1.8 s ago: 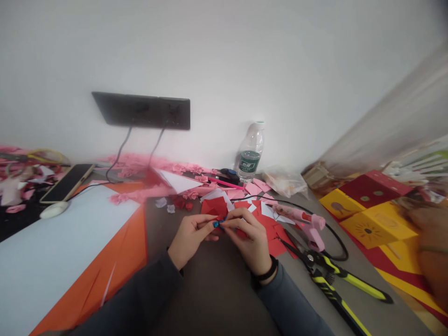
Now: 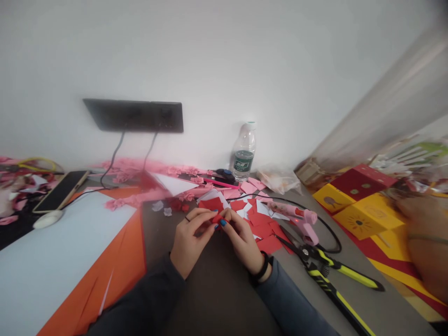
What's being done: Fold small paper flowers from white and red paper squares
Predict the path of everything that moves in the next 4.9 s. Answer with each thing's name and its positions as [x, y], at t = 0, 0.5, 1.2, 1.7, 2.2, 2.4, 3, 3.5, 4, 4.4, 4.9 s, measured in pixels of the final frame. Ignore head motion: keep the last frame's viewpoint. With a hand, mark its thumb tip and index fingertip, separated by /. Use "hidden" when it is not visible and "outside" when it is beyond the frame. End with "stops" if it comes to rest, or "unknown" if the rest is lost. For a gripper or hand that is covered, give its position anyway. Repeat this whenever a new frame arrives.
left hand: [212, 223]/[218, 215] [211, 221]/[220, 210] [212, 220]/[211, 216] [211, 223]/[218, 226] [213, 228]/[220, 232] [211, 222]/[212, 222] [217, 226]/[218, 232] [218, 228]/[217, 229] [220, 230]/[221, 231] [220, 227]/[221, 228] [216, 226]/[217, 224]
right hand: [222, 220]/[225, 230] [222, 218]/[225, 228] [219, 220]/[220, 227] [221, 218]/[221, 226] [217, 220]/[218, 226] [218, 219]/[218, 224] [219, 217]/[220, 220] [217, 222]/[216, 224] [218, 221]/[219, 225] [219, 223]/[215, 226] [221, 225]/[214, 226]

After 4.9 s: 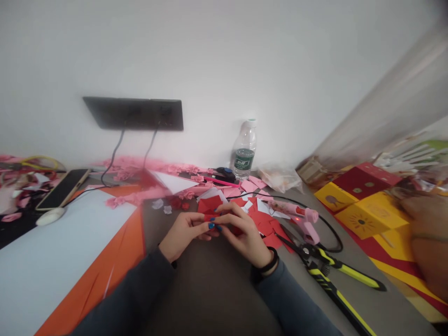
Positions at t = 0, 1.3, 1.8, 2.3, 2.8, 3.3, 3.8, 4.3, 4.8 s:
left hand: [216, 224]/[217, 222] [212, 221]/[210, 216] [212, 221]/[213, 219] [211, 219]/[212, 219] [212, 220]/[211, 220] [212, 218]/[212, 218] [211, 218]/[211, 214] [213, 218]/[211, 216] [211, 214]/[208, 215]

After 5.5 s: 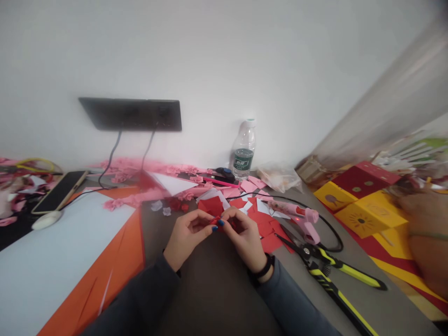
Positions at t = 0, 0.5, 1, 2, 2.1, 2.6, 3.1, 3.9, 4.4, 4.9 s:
right hand: [221, 219]/[222, 223] [219, 220]/[221, 226] [224, 222]/[218, 222] [224, 221]/[215, 219] [222, 223]/[212, 219] [218, 225]/[212, 222] [218, 224]/[210, 224] [217, 222]/[217, 227] [218, 222]/[217, 223] [219, 220]/[221, 228]

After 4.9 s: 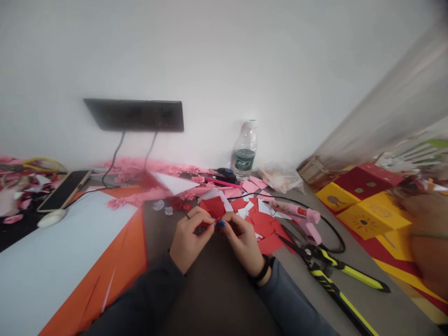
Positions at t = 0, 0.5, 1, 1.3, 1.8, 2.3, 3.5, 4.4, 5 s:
left hand: [212, 222]/[212, 228] [216, 225]/[217, 226] [216, 223]/[213, 220] [218, 224]/[214, 222] [216, 223]/[214, 222] [217, 225]/[216, 224] [212, 222]/[214, 216] [209, 222]/[219, 220] [208, 224]/[214, 221]

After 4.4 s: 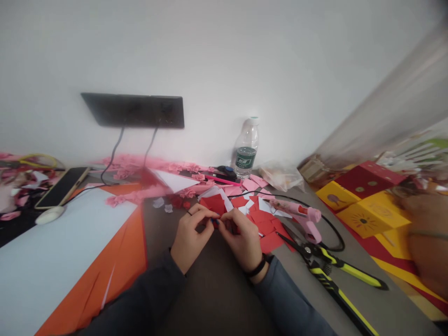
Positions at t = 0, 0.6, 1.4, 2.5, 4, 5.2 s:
left hand: [209, 220]/[219, 218] [209, 222]/[215, 219] [211, 220]/[208, 208] [214, 219]/[212, 218] [212, 214]/[207, 214] [215, 220]/[207, 214]

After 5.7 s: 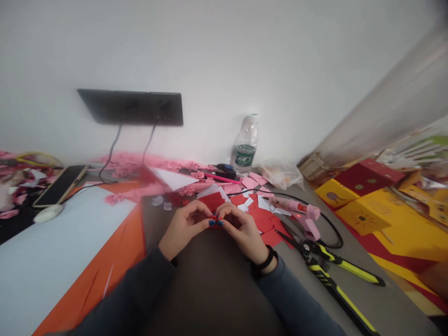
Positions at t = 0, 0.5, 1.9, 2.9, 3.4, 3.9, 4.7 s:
left hand: [214, 220]/[211, 218] [218, 222]/[217, 220] [217, 219]/[218, 214] [215, 216]/[220, 209] [215, 215]/[214, 221] [213, 218]/[210, 227] [214, 219]/[212, 209]
right hand: [219, 219]/[219, 222] [221, 219]/[220, 221] [216, 219]/[218, 221] [220, 217]/[219, 223] [218, 220]/[213, 225] [215, 225]/[210, 231] [221, 214]/[221, 218]

